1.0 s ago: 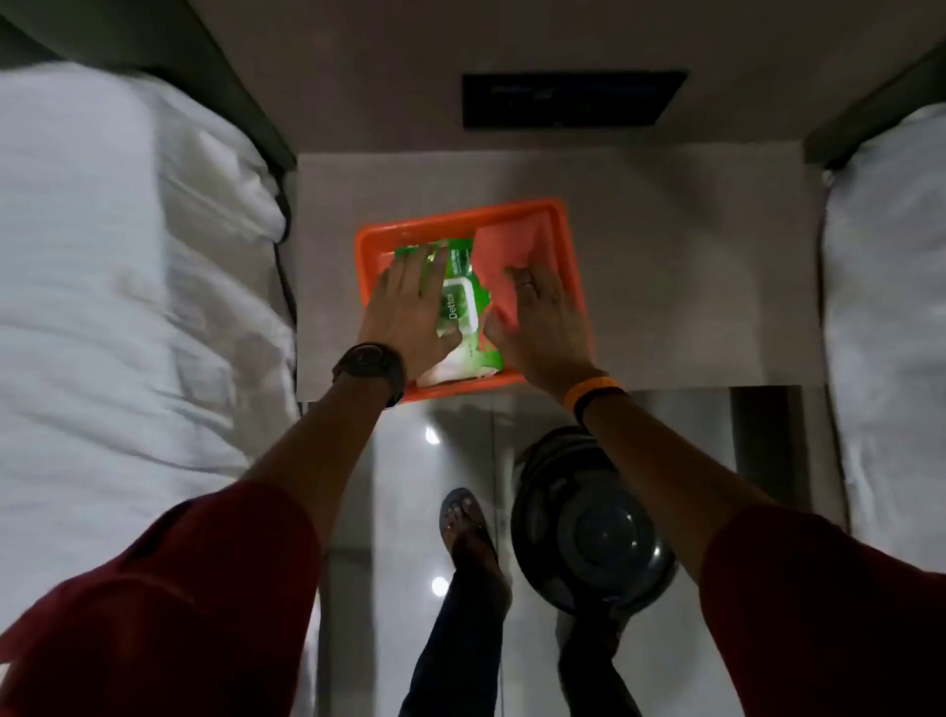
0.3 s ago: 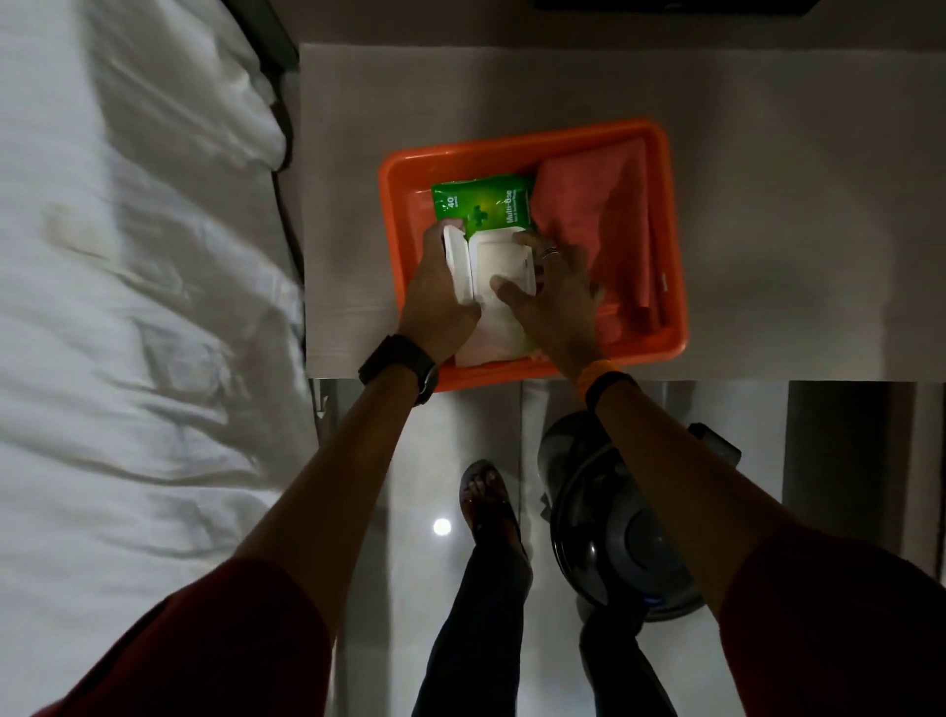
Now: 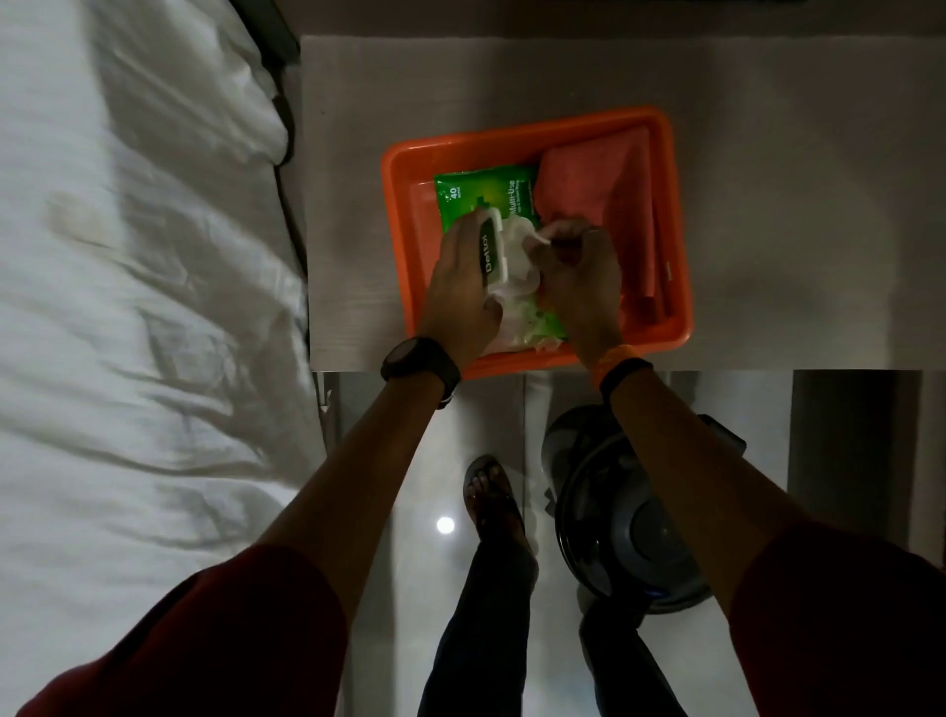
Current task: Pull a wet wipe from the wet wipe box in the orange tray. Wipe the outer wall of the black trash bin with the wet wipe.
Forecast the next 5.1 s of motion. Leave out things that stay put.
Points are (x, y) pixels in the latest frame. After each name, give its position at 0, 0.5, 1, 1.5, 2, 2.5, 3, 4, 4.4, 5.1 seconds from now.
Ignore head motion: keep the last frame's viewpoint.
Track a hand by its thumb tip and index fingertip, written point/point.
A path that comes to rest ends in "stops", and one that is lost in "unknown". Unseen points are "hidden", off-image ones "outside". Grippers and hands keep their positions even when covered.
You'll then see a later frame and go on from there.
white wet wipe: (522, 248) (660, 353) (810, 492) (808, 521) (826, 554) (700, 542) (672, 501) (667, 526) (675, 509) (690, 530)
black pedal trash bin: (633, 512) (633, 512) (633, 512) (633, 512) (628, 495) (625, 520) (618, 514) (604, 546) (596, 527) (605, 534)
left hand: (484, 307)/(478, 218) (525, 303)/(514, 272) (790, 510)/(792, 491) (759, 501)/(760, 490) (722, 593)/(725, 549) (670, 591)/(687, 558) (672, 576)/(662, 519) (668, 578)/(659, 516) (659, 518)/(656, 478) (726, 562)/(702, 553)
right hand: (534, 247)/(543, 250) (692, 352)/(716, 343) (846, 479)/(794, 467) (852, 541)/(848, 533) (847, 577)/(851, 558) (691, 578)/(686, 539) (662, 533)/(656, 491) (671, 563)/(657, 523) (687, 543)/(667, 505) (693, 492)/(665, 486)

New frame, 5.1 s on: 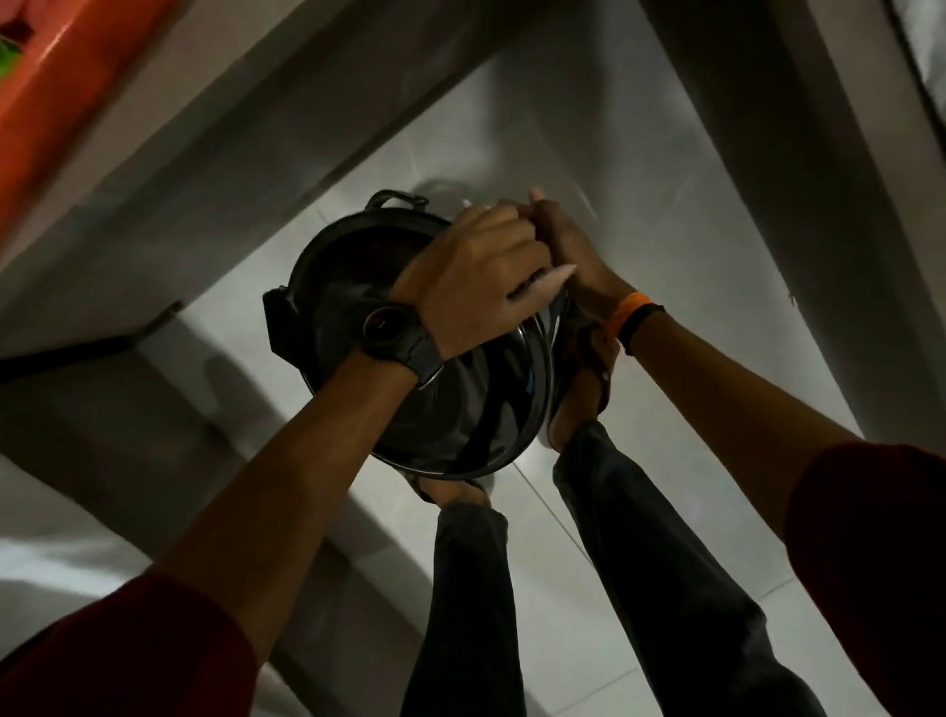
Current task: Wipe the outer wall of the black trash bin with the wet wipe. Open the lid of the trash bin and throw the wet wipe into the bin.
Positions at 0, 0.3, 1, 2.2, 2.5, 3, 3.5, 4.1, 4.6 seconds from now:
white wet wipe: (515, 259) (537, 265) (542, 244) (476, 264) hidden hidden hidden (625, 326) (646, 403)
black pedal trash bin: (424, 340) (456, 355) (448, 343) (463, 304) (458, 306) (475, 311) (445, 290) (466, 316) (448, 366)
left hand: (555, 261)/(526, 272) (482, 237)/(436, 276) (539, 266)/(515, 293) (395, 195)/(382, 239) (413, 200)/(399, 245) (484, 185)/(461, 234) (588, 358)/(611, 310) (503, 410)/(571, 359) (454, 373)/(383, 270)
right hand: (527, 215)/(499, 235) (546, 304)/(532, 264) (562, 264)/(531, 255) (511, 324)/(482, 273) (587, 216)/(594, 204) (594, 219)/(585, 223) (580, 354)/(574, 341) (619, 334)/(620, 340) (657, 401)/(633, 402)

